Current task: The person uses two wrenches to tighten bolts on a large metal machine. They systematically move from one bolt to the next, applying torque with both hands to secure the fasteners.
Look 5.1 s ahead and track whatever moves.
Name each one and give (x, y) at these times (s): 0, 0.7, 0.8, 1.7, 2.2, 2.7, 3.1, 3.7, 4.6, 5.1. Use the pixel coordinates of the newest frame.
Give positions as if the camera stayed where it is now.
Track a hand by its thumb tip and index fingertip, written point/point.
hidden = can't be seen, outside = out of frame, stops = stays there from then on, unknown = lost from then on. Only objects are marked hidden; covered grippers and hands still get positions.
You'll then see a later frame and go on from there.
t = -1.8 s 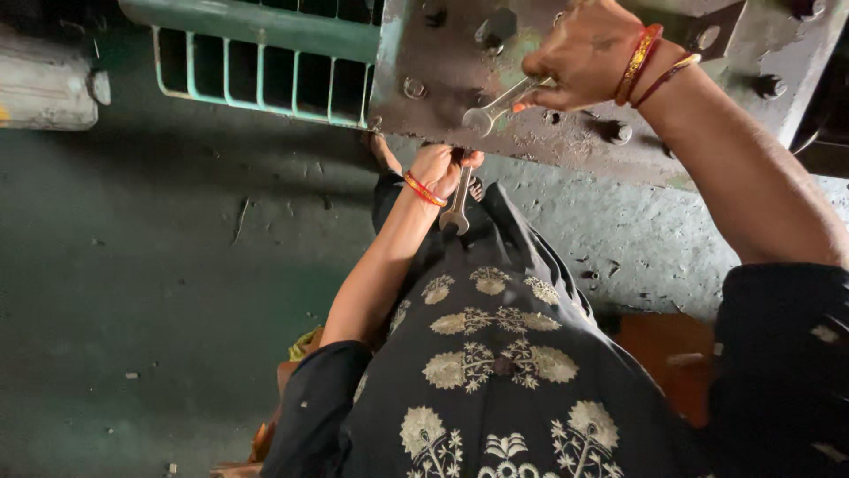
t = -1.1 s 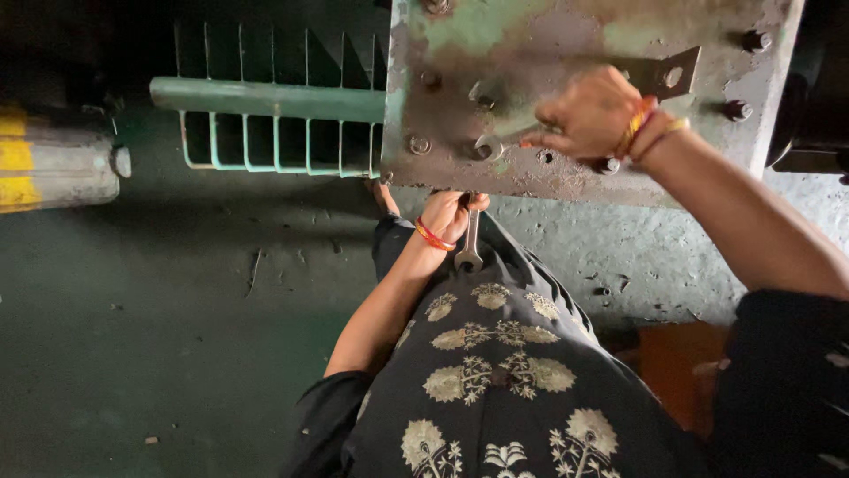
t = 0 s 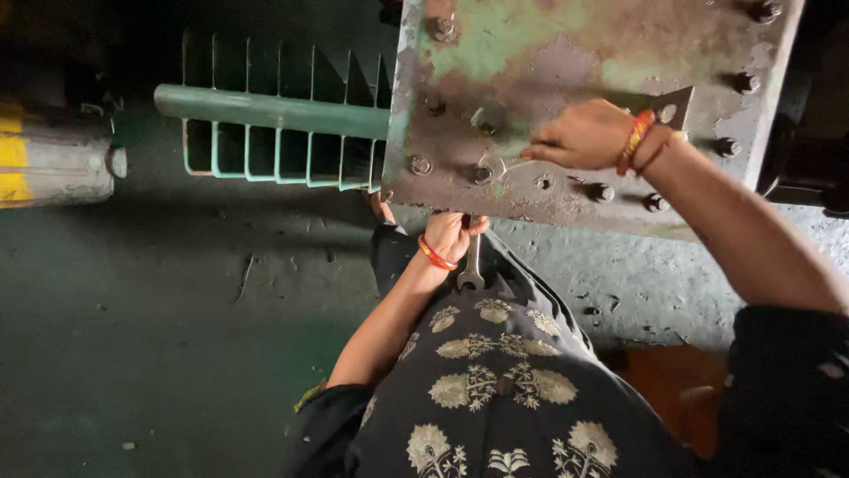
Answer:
large open-ended wrench: (544, 153) (543, 194) (507, 231) (534, 129) (503, 235) (533, 229) (538, 128) (433, 215) (516, 114) (451, 223)
left hand: (472, 200)/(473, 205) (474, 199)/(476, 206) (475, 203)/(479, 209) (461, 197)/(466, 205) (469, 202)/(468, 203) (469, 212)/(474, 208) (458, 207)/(470, 209) (440, 206)/(455, 207) (452, 182)/(455, 202) (456, 184)/(478, 209)
right hand: (531, 158)/(548, 156) (517, 190)/(539, 196) (495, 234)/(497, 226) (508, 159)/(540, 143) (489, 217)/(487, 220) (520, 219)/(508, 224) (507, 159)/(538, 147) (454, 200)/(421, 196) (500, 150)/(524, 127) (439, 220)/(443, 210)

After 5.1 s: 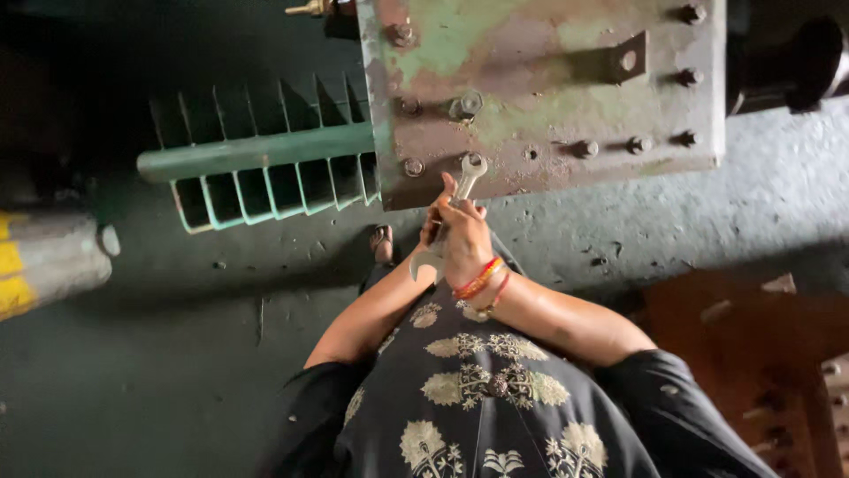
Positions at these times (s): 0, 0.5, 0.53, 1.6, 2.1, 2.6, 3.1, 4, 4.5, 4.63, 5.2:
large open-ended wrench: (452, 212) (543, 144) (548, 137) (509, 209) (532, 149) (534, 143) (529, 192) (535, 147) (534, 158) (519, 191) (543, 145)
small open-ended wrench: (473, 227) (475, 227) (474, 225) (475, 230) (468, 235) (466, 214) (471, 225) (463, 228) (471, 204) (473, 206) (466, 227)
rusty hex bolt: (475, 161) (476, 152) (479, 149) (481, 154) (474, 160) (472, 136) (480, 146) (469, 149) (477, 122) (476, 128) (475, 148)
left hand: (446, 174)/(472, 192) (456, 161)/(478, 179) (455, 159)/(476, 177) (454, 157)/(467, 196) (453, 169)/(462, 207) (457, 140)/(471, 162) (462, 151)/(480, 144) (451, 156)/(462, 186) (459, 130)/(465, 116) (462, 132)/(473, 116) (464, 159)/(473, 183)
right hand: (441, 213)/(442, 202) (527, 142)/(528, 145) (522, 140)/(524, 142) (502, 211)/(515, 220) (517, 148)/(542, 153) (533, 125)/(549, 142) (529, 188)/(550, 211) (535, 151)/(560, 151) (531, 153)/(552, 165) (509, 197)/(531, 216) (547, 142)/(580, 149)

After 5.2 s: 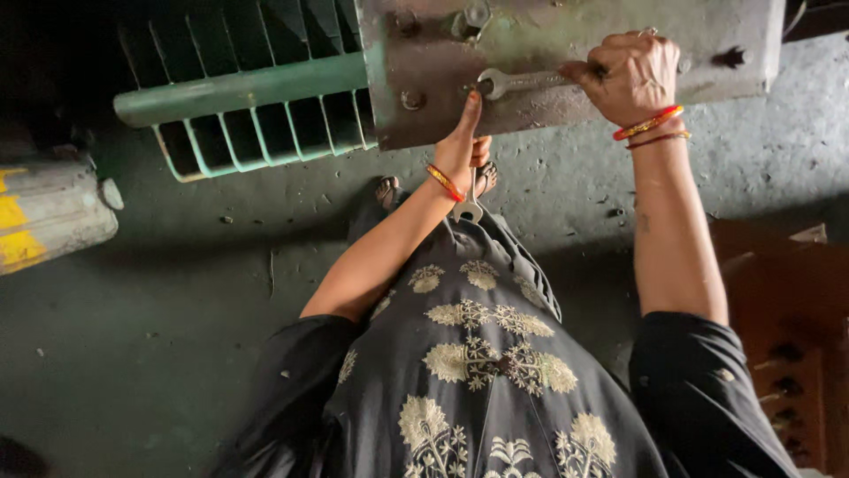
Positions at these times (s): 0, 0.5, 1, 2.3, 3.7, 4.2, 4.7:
large open-ended wrench: (560, 78) (548, 64) hidden (512, 171) (554, 167) (554, 187) (556, 191)
small open-ended wrench: (474, 175) (466, 162) (472, 144) (474, 195) (479, 208) (490, 241) (490, 246)
rusty hex bolt: (484, 86) (471, 69) hidden (484, 115) (500, 141) (514, 149) (518, 151)
left hand: (471, 98)/(481, 126) (456, 83)/(473, 87) (461, 58)/(473, 56) (438, 129)/(473, 164) (433, 158)/(494, 163) (485, 182)/(506, 181) (517, 186)/(522, 160)
right hand: (564, 75)/(601, 82) (557, 49)/(578, 57) unknown

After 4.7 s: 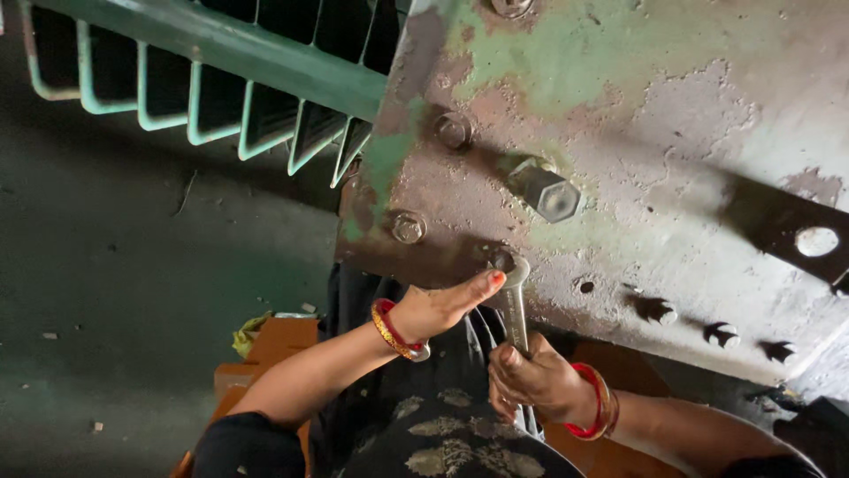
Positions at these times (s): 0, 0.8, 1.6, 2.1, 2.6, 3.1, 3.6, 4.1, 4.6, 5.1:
large open-ended wrench: (517, 332) (538, 368) (456, 347) (443, 338) (431, 354) (417, 334) (404, 322) (419, 321) (464, 336) (446, 344)
small open-ended wrench: (422, 348) (429, 335) (431, 343) hidden hidden hidden hidden (422, 339) (414, 312) (420, 316)
rusty hex bolt: (503, 262) (494, 264) (496, 284) (504, 295) (501, 302) (505, 300) (498, 296) (485, 259) (485, 259) (477, 272)
left hand: (483, 292)/(502, 278) (449, 268)/(449, 308) (438, 300)/(466, 325) (444, 322)/(470, 342) (448, 339)/(469, 356) (420, 344)/(436, 364) (323, 339)/(348, 366) (429, 307)/(435, 328) (435, 284)/(444, 297) (448, 306)/(451, 300)
right hand: (508, 351)/(522, 384) (546, 393)/(519, 398) (450, 359)/(425, 381) (437, 353)/(389, 373) (400, 360)/(367, 389) (388, 329)/(330, 360) (363, 300)/(311, 328) (394, 314)/(345, 355) (468, 341)/(445, 390) (438, 351)/(421, 371)

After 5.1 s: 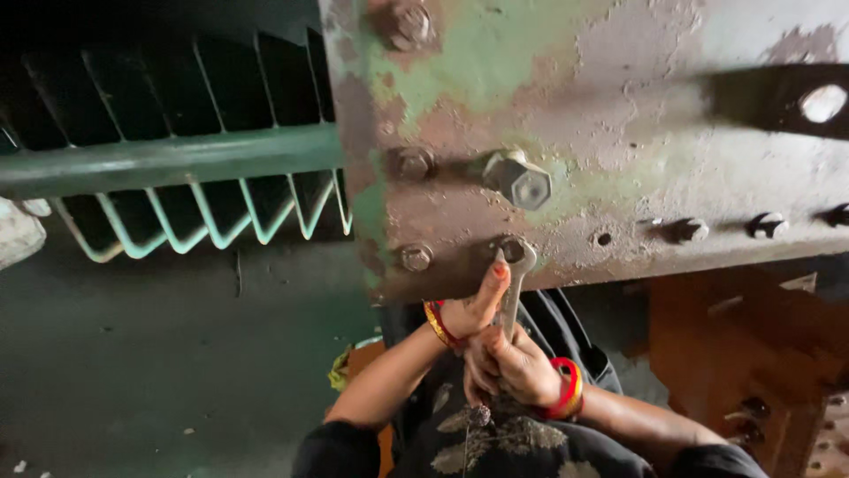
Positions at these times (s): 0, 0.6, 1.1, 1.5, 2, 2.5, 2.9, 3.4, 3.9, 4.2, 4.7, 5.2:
large open-ended wrench: (508, 325) (621, 197) (593, 175) (601, 138) (589, 138) (597, 146) (593, 165) (798, 150) (685, 114) (686, 152) (574, 242) (655, 65)
small open-ended wrench: (477, 306) (485, 307) (487, 310) (481, 297) (470, 294) (470, 268) (477, 260) (460, 231) (532, 224) (533, 227) (561, 223) (547, 225)
rusty hex bolt: (511, 250) (512, 220) (520, 222) (495, 186) (476, 164) (491, 174) (500, 184) (501, 246) stops
rusty hex bolt: (694, 230) (694, 230) (694, 230) (694, 230) (694, 230) (694, 230) (694, 230) (694, 230) (609, 167) (608, 169) (595, 164) (611, 171)
left hand: (500, 285)/(501, 279) (511, 270)/(517, 249) (507, 250)/(513, 267) (472, 210)/(483, 221) (455, 187)/(464, 199) (466, 178)/(462, 161) (478, 164)/(480, 177) (471, 218)/(473, 226) (540, 185)/(549, 189) (536, 185)/(535, 189) (553, 194)/(557, 201) (546, 177)/(548, 157)
right hand: (503, 336)/(496, 357) (646, 208)/(648, 200) (587, 191)/(595, 159) (600, 121)/(647, 112) (562, 160)/(637, 134) (557, 166)/(637, 160) (561, 179)/(623, 169) (740, 166)/(816, 158) (674, 140)/(719, 94) (685, 170)/(705, 136) (549, 305)/(543, 296) (646, 16)/outside

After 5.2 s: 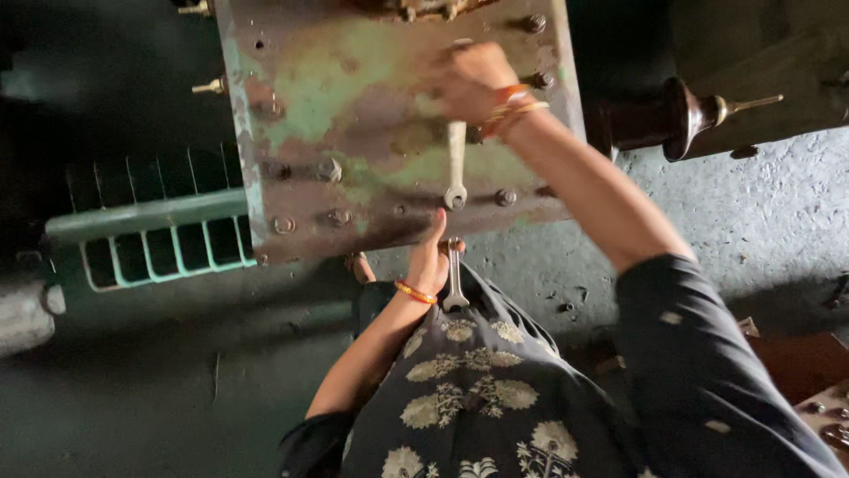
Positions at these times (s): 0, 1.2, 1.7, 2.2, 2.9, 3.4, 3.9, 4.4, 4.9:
large open-ended wrench: (456, 133) (422, 156) (495, 116) (565, 141) (509, 173) (500, 182) (491, 229) (512, 182) (508, 188)
small open-ended wrench: (454, 268) (462, 250) (470, 239) (455, 251) (450, 263) (442, 255) (450, 252) (454, 270) (452, 260)
rusty hex bolt: (456, 200) (464, 189) (472, 172) (456, 185) (446, 189) (439, 180) (449, 182) (454, 197) (450, 187)
left hand: (443, 230)/(443, 216) (447, 193)/(458, 200) (454, 184)/(468, 189) (443, 194)/(450, 188) (434, 197)/(442, 223) (427, 183)/(440, 203) (434, 185)/(440, 178) (442, 203)/(454, 218) (437, 196)/(444, 193)
right hand: (436, 107)/(435, 98) (382, 148)/(364, 138) (472, 64)/(493, 62) (565, 99)/(588, 103) (520, 136)/(527, 138) (510, 172)/(523, 184) (493, 237)/(519, 248) (513, 194)/(542, 176) (507, 182)/(530, 194)

